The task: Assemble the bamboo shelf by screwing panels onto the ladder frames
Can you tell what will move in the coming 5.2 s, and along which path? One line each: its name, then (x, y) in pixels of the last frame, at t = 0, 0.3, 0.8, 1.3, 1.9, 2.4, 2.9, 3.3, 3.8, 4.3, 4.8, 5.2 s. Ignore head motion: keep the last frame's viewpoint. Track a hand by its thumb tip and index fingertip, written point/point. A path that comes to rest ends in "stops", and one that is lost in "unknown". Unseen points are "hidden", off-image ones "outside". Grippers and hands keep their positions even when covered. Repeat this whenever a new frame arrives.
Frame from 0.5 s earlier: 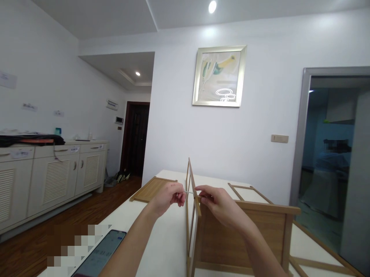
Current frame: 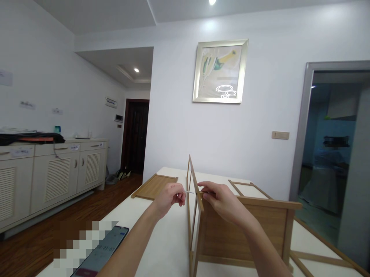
left hand: (184, 191)/(179, 197) (186, 191)/(183, 198) (188, 191)/(186, 200) (189, 190)/(189, 200) (183, 190)/(193, 197) (184, 192)/(185, 196) (183, 193)/(183, 191) (184, 193)/(185, 191) (184, 190)/(185, 191) (185, 190)/(183, 189) (186, 189)/(182, 186) (188, 191)/(181, 180)

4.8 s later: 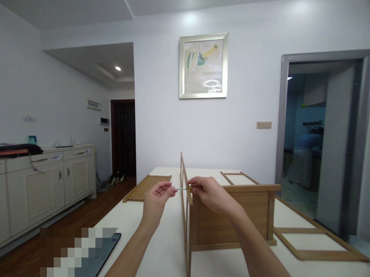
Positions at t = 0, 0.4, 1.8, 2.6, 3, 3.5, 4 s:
left hand: (174, 186)/(171, 183) (176, 187)/(169, 178) (175, 186)/(175, 185) (174, 184)/(174, 191) (175, 185)/(174, 191) (175, 187)/(176, 186) (176, 189)/(176, 187)

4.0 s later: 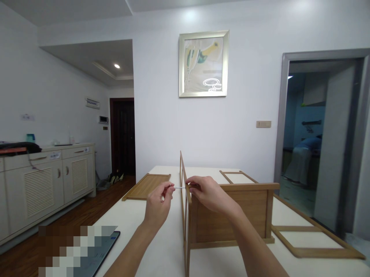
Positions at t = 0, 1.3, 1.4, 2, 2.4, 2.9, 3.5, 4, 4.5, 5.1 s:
small metal hex key: (179, 188) (179, 188) (179, 188) (178, 188) (178, 188) (178, 187) (178, 187) (179, 188) (178, 188) (180, 213)
left hand: (175, 188)/(175, 186) (173, 187)/(173, 187) (173, 185)/(173, 189) (173, 182)/(174, 188) (173, 182)/(175, 182) (173, 185)/(175, 182) (172, 189)/(175, 186) (174, 190)/(175, 187) (173, 189)/(174, 187) (176, 207)/(176, 210)
right hand: (193, 187)/(184, 183) (193, 187)/(185, 184) (193, 187)/(185, 184) (194, 187)/(185, 185) (194, 187)/(185, 184) (193, 187)/(185, 184) (194, 187)/(184, 183) (194, 187)/(185, 184) (193, 187)/(184, 183) (208, 222)/(199, 220)

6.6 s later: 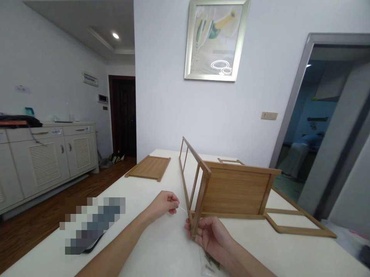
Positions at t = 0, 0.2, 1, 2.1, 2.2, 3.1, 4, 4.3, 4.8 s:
left hand: (182, 203)/(179, 203) (182, 208)/(179, 207) (178, 209)/(176, 207) (177, 207)/(177, 207) (177, 207)/(177, 208) (178, 210)/(176, 208) (179, 207)/(178, 207) (178, 208)/(178, 210) (180, 206)/(178, 211)

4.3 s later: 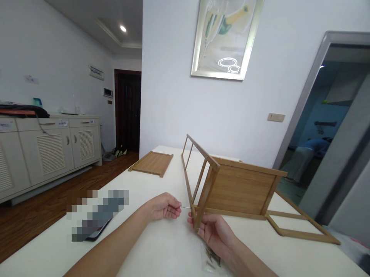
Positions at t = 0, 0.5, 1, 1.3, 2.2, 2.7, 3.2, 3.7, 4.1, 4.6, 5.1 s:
left hand: (181, 205)/(180, 206) (183, 203)/(181, 207) (185, 202)/(182, 208) (185, 200)/(183, 209) (182, 206)/(181, 209) (182, 205)/(182, 210) (183, 208)/(181, 212) (181, 208)/(178, 215) (183, 206)/(180, 214) (182, 202)/(178, 216) (183, 205)/(179, 210)

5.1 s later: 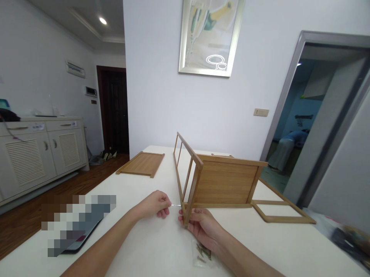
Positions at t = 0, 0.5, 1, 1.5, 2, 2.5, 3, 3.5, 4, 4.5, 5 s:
small metal hex key: (176, 205) (175, 207) (172, 209) (171, 196) (171, 169) (175, 163) (174, 163) (174, 162) (162, 166) (183, 242) (165, 227)
bamboo ladder frame: (186, 174) (183, 175) (181, 176) (180, 177) stops
bamboo shelf panel: (226, 182) (224, 183) (221, 184) (219, 186) (220, 186) (217, 186) stops
left hand: (173, 203)/(170, 209) (170, 208)/(170, 205) (164, 209)/(166, 210) (168, 196)/(166, 199) (167, 171)/(168, 172) (169, 163)/(171, 165) (169, 163)/(172, 163) (169, 163)/(172, 164) (157, 170)/(159, 170) (175, 242)/(176, 247) (159, 224)/(162, 230)
right hand: (185, 215)/(184, 211) (188, 219)/(187, 213) (186, 223)/(181, 209) (175, 225)/(174, 215) (196, 193)/(192, 189) (189, 163)/(179, 159) (187, 163)/(178, 158) (187, 164)/(178, 159) (200, 177)/(191, 169) (217, 212)/(210, 212) (217, 217)/(210, 216)

